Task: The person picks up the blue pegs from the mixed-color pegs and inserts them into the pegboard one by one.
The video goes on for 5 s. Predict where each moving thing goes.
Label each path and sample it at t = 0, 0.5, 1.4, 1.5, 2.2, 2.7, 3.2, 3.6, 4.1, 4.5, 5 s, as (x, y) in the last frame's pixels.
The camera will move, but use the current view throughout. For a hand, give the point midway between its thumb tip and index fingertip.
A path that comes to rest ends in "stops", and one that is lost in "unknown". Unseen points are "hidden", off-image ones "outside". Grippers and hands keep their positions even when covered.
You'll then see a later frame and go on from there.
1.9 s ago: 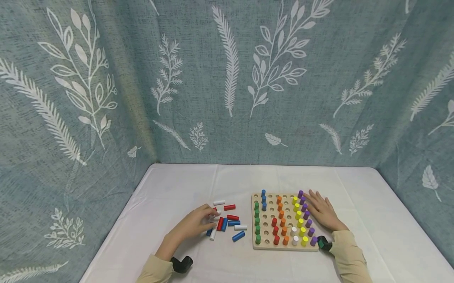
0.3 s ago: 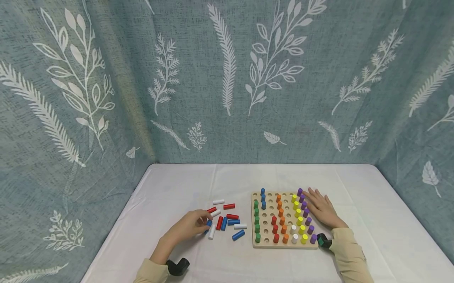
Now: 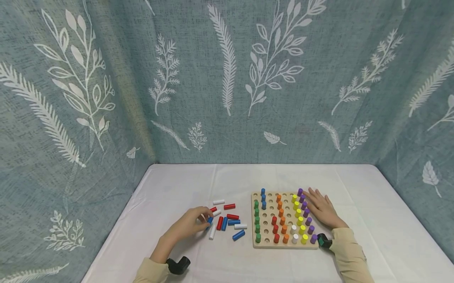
blue peg: (209, 222) (215, 214) (230, 211) (232, 210) (241, 208) (247, 206) (255, 203) (258, 204) (262, 205) (263, 207) (264, 209)
left hand: (203, 219) (209, 213) (223, 210) (224, 209) (234, 207) (240, 204) (247, 201) (250, 202) (255, 203) (256, 205) (257, 208)

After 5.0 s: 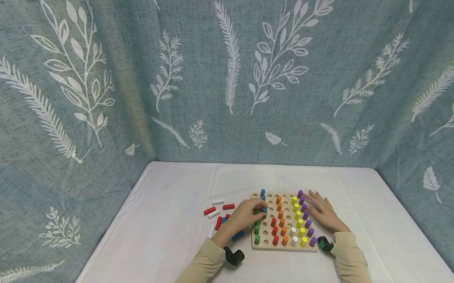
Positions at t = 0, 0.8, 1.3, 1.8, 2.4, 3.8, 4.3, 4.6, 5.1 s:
left hand: (257, 209) (256, 211) (247, 204) (238, 204) (229, 207) (215, 220) stops

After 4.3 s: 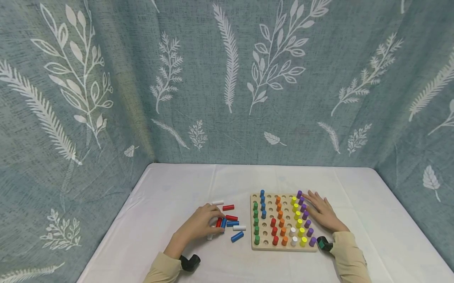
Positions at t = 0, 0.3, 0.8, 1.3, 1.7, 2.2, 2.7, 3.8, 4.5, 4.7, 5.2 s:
blue peg: (223, 224) (224, 224) (225, 220) (229, 212) (230, 208) (234, 207) (240, 205) (256, 207) (263, 212) (264, 215) (265, 217)
left hand: (216, 222) (216, 222) (217, 219) (222, 211) (222, 207) (225, 205) (231, 204) (249, 206) (255, 211) (256, 213) (258, 215)

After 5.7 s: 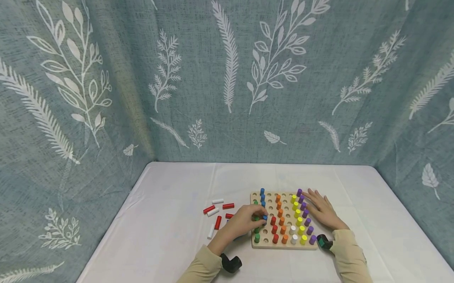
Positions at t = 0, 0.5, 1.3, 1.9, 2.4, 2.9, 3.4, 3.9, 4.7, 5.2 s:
blue peg: (228, 222) (228, 222) (228, 222) (228, 222) (228, 222) (228, 222) (234, 221) (233, 221) (238, 216) (243, 215)
left hand: (257, 217) (258, 217) (253, 214) (240, 211) (233, 214) (228, 218) (227, 219) (227, 218) (231, 213) (236, 212)

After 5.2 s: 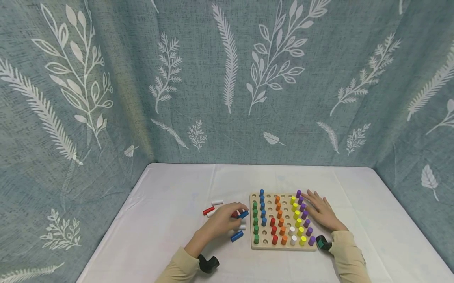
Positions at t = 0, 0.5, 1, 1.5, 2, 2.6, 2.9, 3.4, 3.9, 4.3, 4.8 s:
blue peg: (243, 215) (250, 215) (258, 214) (262, 218) (263, 221) (265, 224) stops
left hand: (236, 212) (243, 213) (250, 212) (254, 217) (256, 220) (258, 222) (258, 222) (257, 224) (257, 225) (257, 224) (249, 216)

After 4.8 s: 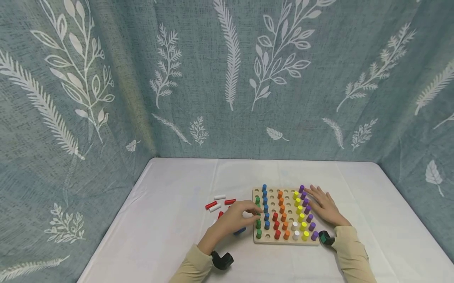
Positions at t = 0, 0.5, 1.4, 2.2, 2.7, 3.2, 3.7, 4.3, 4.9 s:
blue peg: (240, 231) (240, 231) (241, 229) (245, 225) (249, 220) (255, 218) (258, 218) (263, 223) (266, 225)
left hand: (252, 213) (245, 215) (235, 225) (239, 223) (242, 218) (246, 216) (249, 217) (254, 220) (257, 223)

